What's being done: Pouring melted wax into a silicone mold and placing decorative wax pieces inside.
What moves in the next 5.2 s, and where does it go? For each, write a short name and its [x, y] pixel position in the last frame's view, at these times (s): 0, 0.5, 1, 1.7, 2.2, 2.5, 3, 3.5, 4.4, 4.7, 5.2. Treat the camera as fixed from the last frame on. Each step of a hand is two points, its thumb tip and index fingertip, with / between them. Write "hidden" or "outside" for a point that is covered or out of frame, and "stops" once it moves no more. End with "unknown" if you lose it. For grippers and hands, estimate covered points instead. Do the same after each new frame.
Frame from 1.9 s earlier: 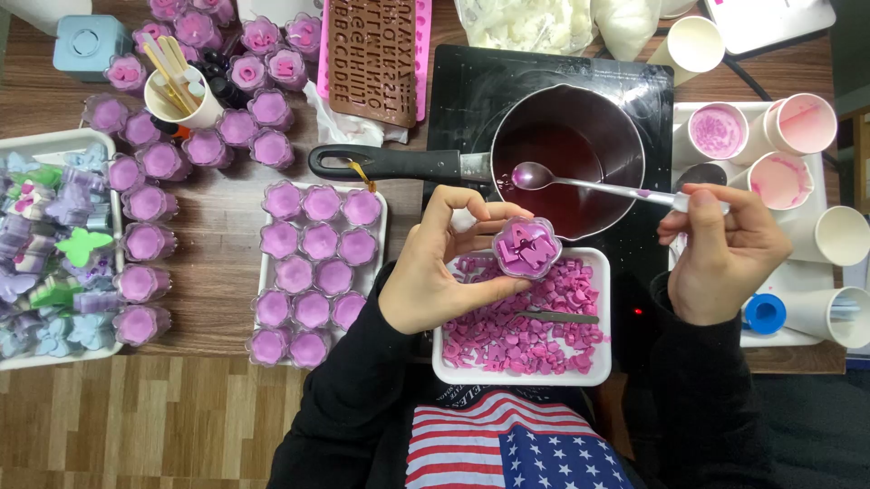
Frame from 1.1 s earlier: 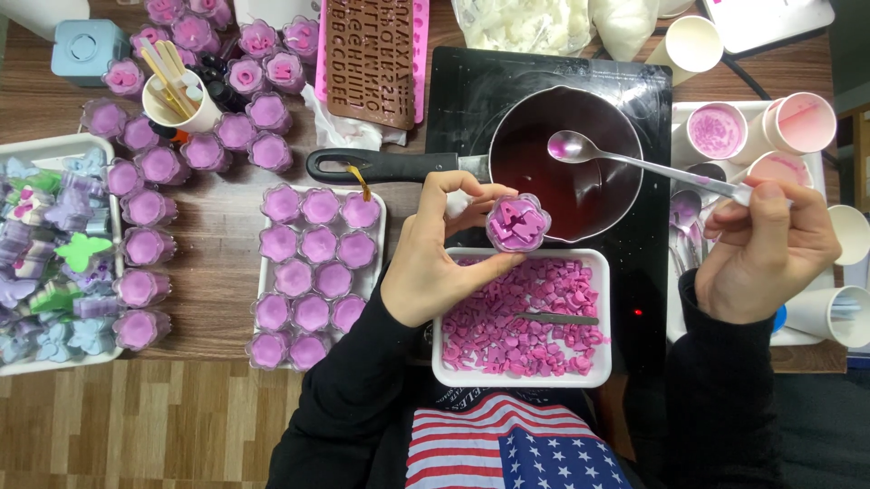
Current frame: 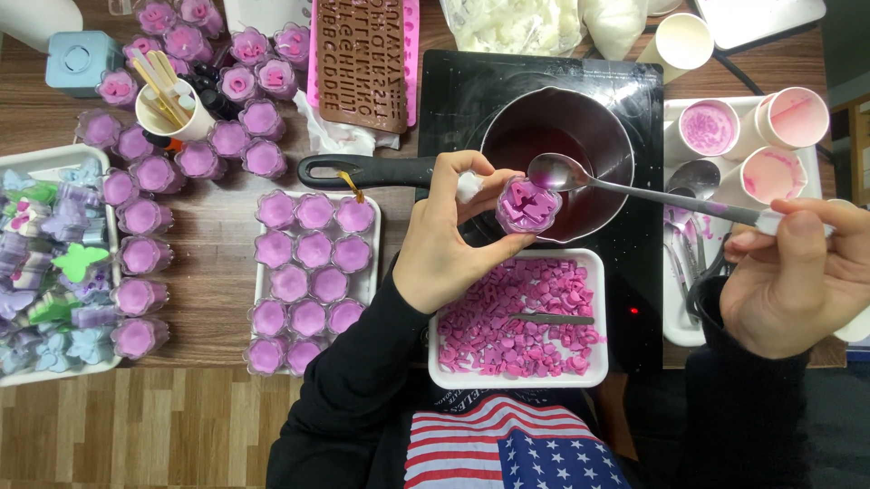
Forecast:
long metal spoon: [676, 200] [672, 213] [665, 219] [685, 167] [680, 159] [678, 157] [671, 157] [609, 179] [601, 178] [607, 177] [611, 177]
flower-shaped candle cup with wax letters: [529, 206] [528, 205] [526, 208] [527, 222] [522, 227] [519, 224] [513, 225] [507, 222] [504, 222] [508, 228] [514, 233]
left hand: [531, 235]/[491, 172] [530, 233]/[490, 171] [527, 236]/[486, 181] [529, 256]/[482, 195] [523, 261]/[480, 187] [516, 248]/[480, 186] [511, 250]/[480, 188] [509, 247]/[461, 197] [504, 244]/[458, 196] [513, 256]/[459, 201] [513, 262]/[459, 202]
right hand: [801, 219]/[786, 226] [795, 246]/[782, 240] [806, 262]/[795, 252] [807, 214]/[781, 213] [792, 199]/[771, 201] [787, 189]/[766, 196] [775, 198]/[754, 197] [673, 182]/[668, 184] [677, 173]/[667, 180] [685, 177]/[675, 181] [693, 178]/[680, 184]

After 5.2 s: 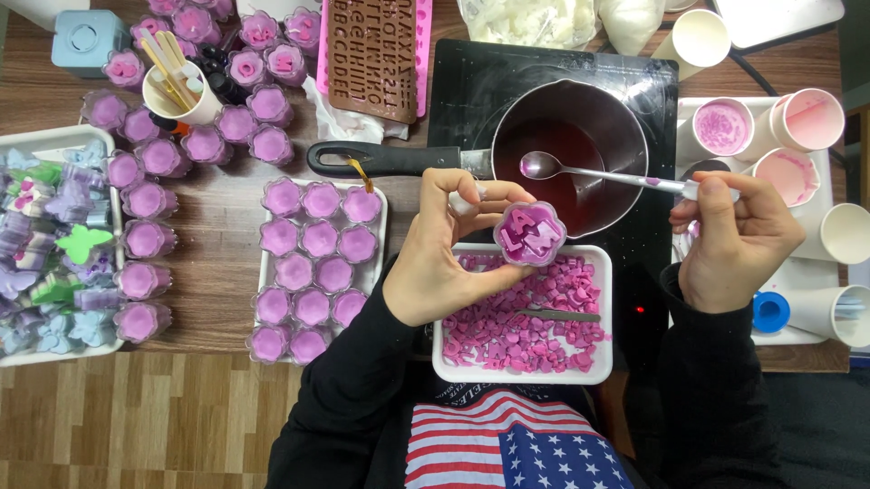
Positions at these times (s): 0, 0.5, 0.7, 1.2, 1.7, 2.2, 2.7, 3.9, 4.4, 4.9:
long metal spoon: [627, 178] [678, 163] [701, 176] [677, 230] [669, 252] [659, 261] [652, 281] [644, 283] stops
flower-shaped candle cup with wax letters: [530, 234] [528, 224] stops
left hand: [528, 263]/[476, 200] [532, 254]/[481, 192] [540, 252]/[489, 186] [537, 250]/[486, 186] [538, 248]/[485, 184] [535, 245]/[483, 183] [531, 246]/[478, 185] stops
right hand: [712, 182]/[699, 187] [804, 191]/[783, 202] [846, 220]/[818, 220] [829, 248]/[791, 257] [819, 293]/[806, 275] [811, 304]/[800, 290] [800, 340]/[792, 317] [759, 335]/[791, 326] [736, 347]/[777, 323] [756, 344]/[780, 335]

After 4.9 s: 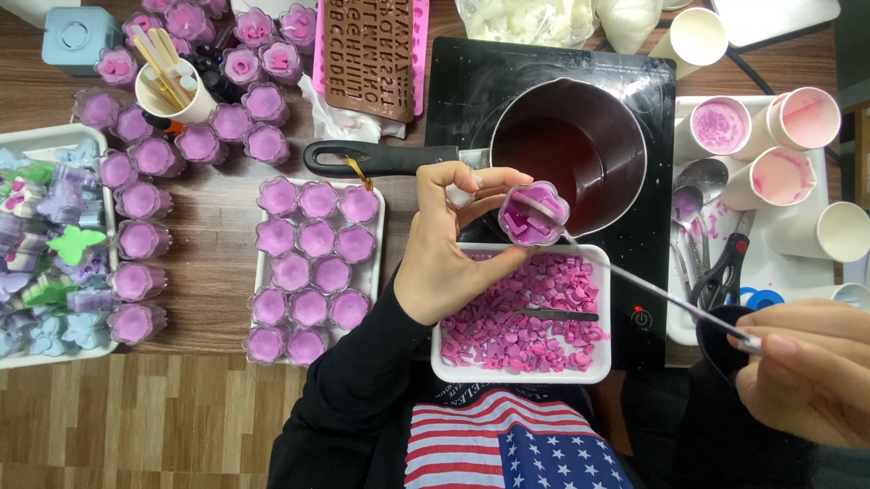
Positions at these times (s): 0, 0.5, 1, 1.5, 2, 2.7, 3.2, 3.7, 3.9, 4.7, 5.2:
long metal spoon: [642, 283] [652, 281] [649, 285] [650, 297] [663, 299] [661, 296] [703, 189] [620, 196] [607, 202] [661, 174] [687, 204]
flower-shaped candle cup with wax letters: [533, 215] [533, 216] [532, 220] [532, 221] [526, 219] [523, 220] [516, 230] [519, 227] [523, 229] [522, 226] [542, 215]
left hand: [535, 245]/[479, 184] [534, 241]/[479, 184] [526, 245]/[479, 189] [523, 250]/[477, 193] [518, 244]/[471, 194] [514, 247]/[470, 194] [510, 256]/[468, 202] [514, 255]/[467, 205] [522, 262]/[472, 202] [521, 263]/[472, 199] [539, 249]/[491, 184]
right hand: [755, 338]/[779, 330] [775, 345]/[818, 328] [767, 349]/[788, 329] [757, 354]/[786, 344] [765, 348]/[812, 344] [809, 333]/[816, 326] [835, 234]/[817, 220] [692, 188]/[686, 192] [671, 190]/[663, 192] [776, 191]/[760, 202] [840, 227]/[812, 234]

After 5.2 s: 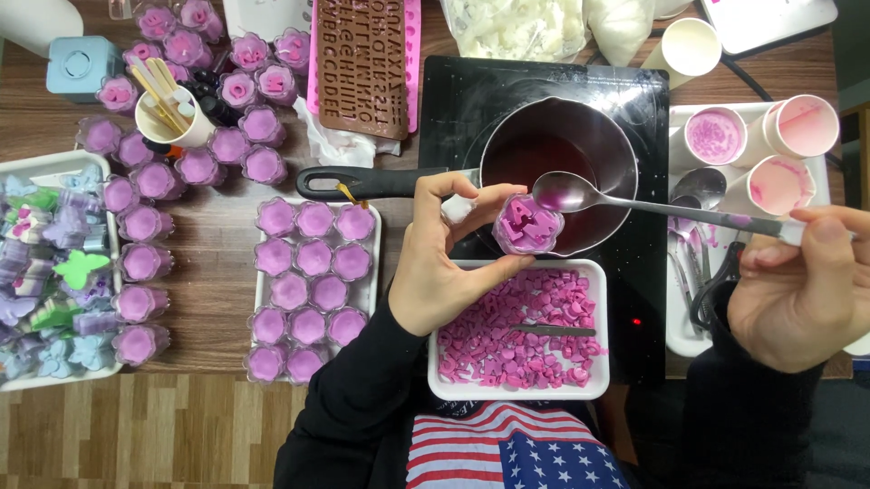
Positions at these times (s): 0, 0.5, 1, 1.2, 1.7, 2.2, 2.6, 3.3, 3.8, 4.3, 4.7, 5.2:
long metal spoon: [676, 211] [673, 244] [679, 252] [706, 219] [673, 183] [632, 185] [631, 182] [623, 182] stops
flower-shaped candle cup with wax letters: [527, 225] [527, 225] [527, 228] [525, 230] [517, 236] [524, 250] [520, 249] [504, 240] stops
left hand: [527, 259]/[476, 197] [526, 259]/[475, 194] [526, 263]/[478, 198] [523, 264]/[476, 204] [515, 266]/[470, 213] [521, 287]/[469, 220] [514, 281]/[462, 219] [495, 265]/[467, 212] [493, 267]/[469, 214] [506, 274]/[469, 207] [507, 277]/[470, 209] [496, 269]/[475, 209]
right hand: [826, 232]/[799, 239] [836, 292]/[812, 273] [842, 314]/[822, 295] [869, 283]/[840, 269] [781, 210]/[765, 218] [715, 191]/[706, 198] [711, 188]/[704, 194] [696, 195]/[690, 195] [696, 198]/[690, 196] [699, 193]/[691, 196] [702, 182]/[697, 188] [702, 182]/[696, 189]

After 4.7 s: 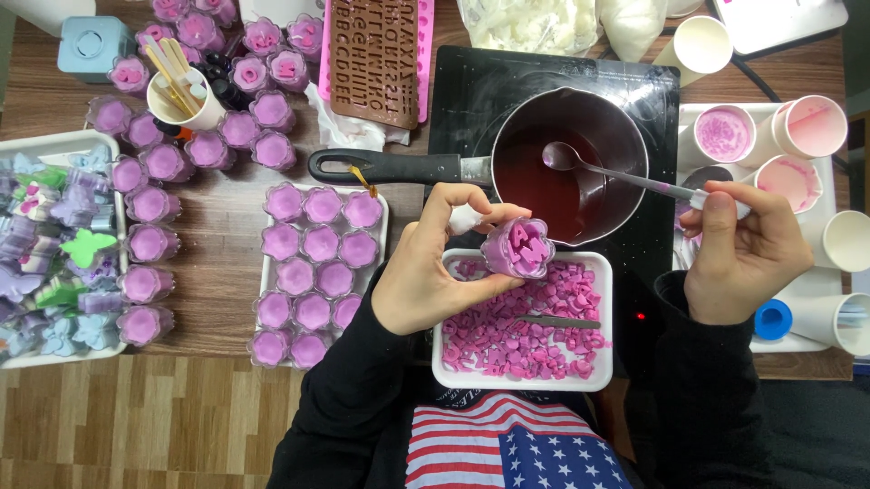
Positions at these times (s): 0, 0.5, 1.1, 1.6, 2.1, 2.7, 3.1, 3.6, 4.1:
long metal spoon: [640, 181] [642, 179] [641, 179] [636, 180] [631, 180] [618, 179] [592, 188] [512, 251] [512, 251]
flower-shaped candle cup with wax letters: [518, 249] [517, 245] [521, 244] [519, 249] [525, 260] [526, 266] [516, 257] [490, 271] [438, 307]
left hand: [520, 277]/[487, 208] [510, 268]/[492, 208] [506, 268]/[484, 215] [516, 269]/[484, 221] [521, 296]/[486, 222] [518, 305]/[488, 222] [505, 279]/[479, 220] [483, 292]/[451, 238] [426, 336]/[407, 274]
right hand: [718, 187]/[713, 193] [719, 187]/[712, 193] [719, 187]/[712, 195] [718, 187]/[712, 195] [717, 188]/[710, 194] [697, 194]/[693, 196] [648, 195]/[652, 185] [613, 230]/[646, 206] [456, 344]/[460, 271]

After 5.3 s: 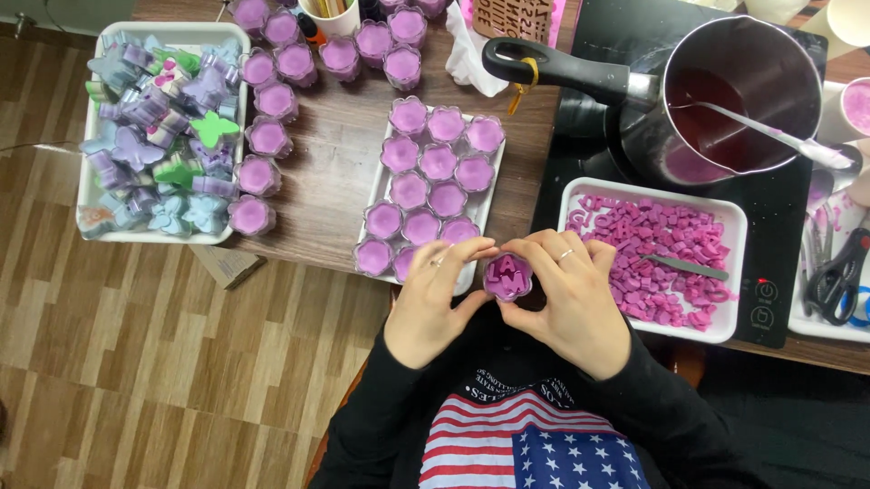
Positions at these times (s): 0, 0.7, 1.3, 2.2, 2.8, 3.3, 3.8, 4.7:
flower-shaped candle cup with wax letters: [507, 277] [511, 260] [507, 256] [484, 252] [485, 250] hidden hidden hidden
flower-shaped cup of plain purple wax: [459, 234] [459, 234] [459, 234] [459, 234] [459, 234] [459, 234] [449, 244] [507, 259]
left hand: [488, 295]/[488, 238] [485, 262]/[479, 195] [480, 258]/[468, 200] [447, 268]/[426, 223] [445, 274]/[419, 229] [440, 269]/[417, 225] [433, 269]/[420, 225] [521, 283]/[490, 221]
right hand: [503, 304]/[509, 250] [504, 283]/[518, 235] [502, 279]/[508, 232] [484, 274]/[488, 230] [483, 277]/[484, 218] [445, 270]/[443, 219] [438, 266]/[441, 207] [543, 273]/[560, 220]

